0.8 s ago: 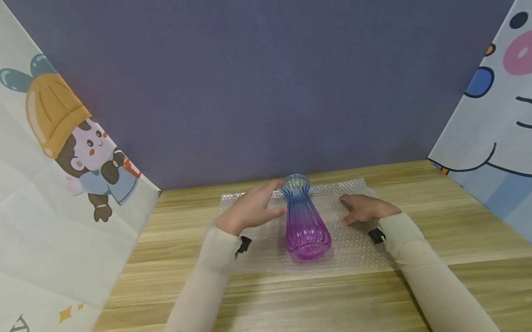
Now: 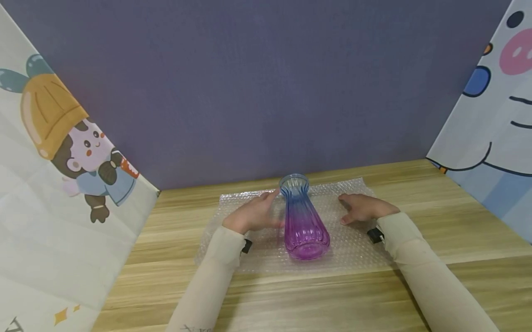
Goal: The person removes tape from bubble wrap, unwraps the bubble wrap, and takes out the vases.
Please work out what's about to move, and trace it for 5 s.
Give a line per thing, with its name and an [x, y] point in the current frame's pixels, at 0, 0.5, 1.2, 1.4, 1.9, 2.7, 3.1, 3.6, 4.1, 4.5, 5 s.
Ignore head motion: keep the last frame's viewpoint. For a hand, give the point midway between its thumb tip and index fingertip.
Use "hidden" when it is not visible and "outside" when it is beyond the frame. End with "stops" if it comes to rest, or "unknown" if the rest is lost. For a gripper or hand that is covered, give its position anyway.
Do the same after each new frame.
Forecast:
left hand: [285, 207] [277, 218] [275, 226] stops

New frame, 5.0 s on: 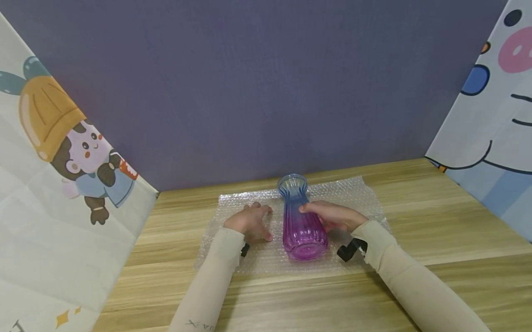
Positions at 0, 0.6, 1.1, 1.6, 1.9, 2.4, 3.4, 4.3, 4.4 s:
blue and purple glass vase: [302, 221] [304, 222] [304, 222] [303, 221] [304, 219] [307, 212] [310, 200] [314, 193] [315, 193]
right hand: [302, 213] [304, 217] [304, 217] [305, 217] [306, 216] [310, 210] [316, 199] [321, 191] [322, 191]

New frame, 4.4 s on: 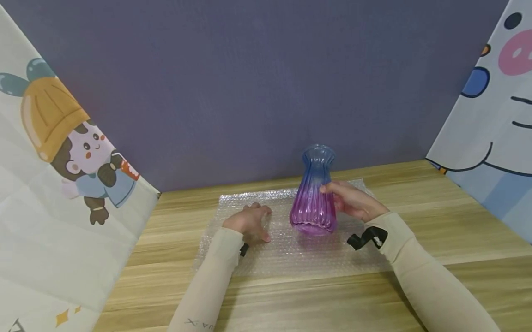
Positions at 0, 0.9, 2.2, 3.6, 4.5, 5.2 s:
blue and purple glass vase: [314, 194] [319, 188] [321, 185] [330, 178] [334, 175] [336, 172]
right hand: [321, 192] [327, 186] [329, 183] [336, 176] [338, 174] [340, 170]

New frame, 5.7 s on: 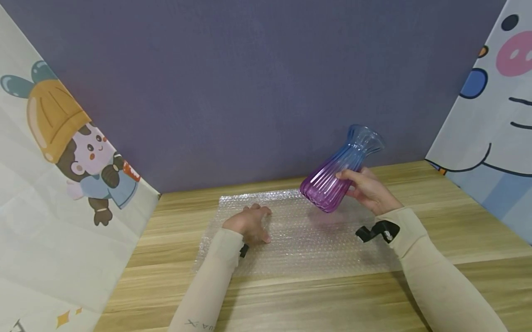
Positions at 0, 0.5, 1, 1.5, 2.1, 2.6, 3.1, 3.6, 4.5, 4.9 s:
blue and purple glass vase: [338, 171] [341, 170] [342, 170] [343, 169] [345, 168] [349, 166] [352, 165] [354, 164] [357, 163] [358, 163]
right hand: [342, 169] [343, 168] [345, 168] [346, 168] [348, 168] [351, 166] [354, 166] [356, 164] [360, 164] [360, 164]

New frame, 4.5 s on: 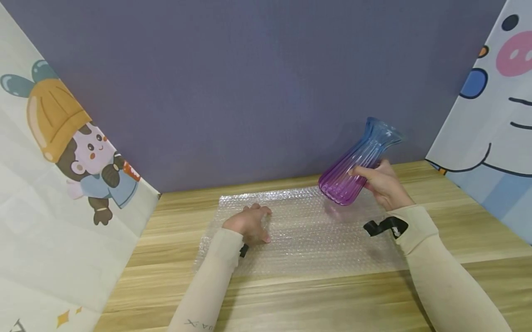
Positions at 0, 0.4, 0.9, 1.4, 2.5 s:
blue and purple glass vase: [357, 163] [358, 163] [361, 162] [360, 139] [373, 133]
right hand: [361, 164] [360, 164] [362, 163] [361, 140] [374, 135]

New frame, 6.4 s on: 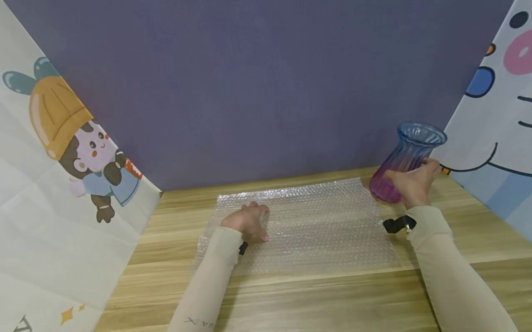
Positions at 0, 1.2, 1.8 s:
right hand: [406, 164] [407, 167] [427, 145]

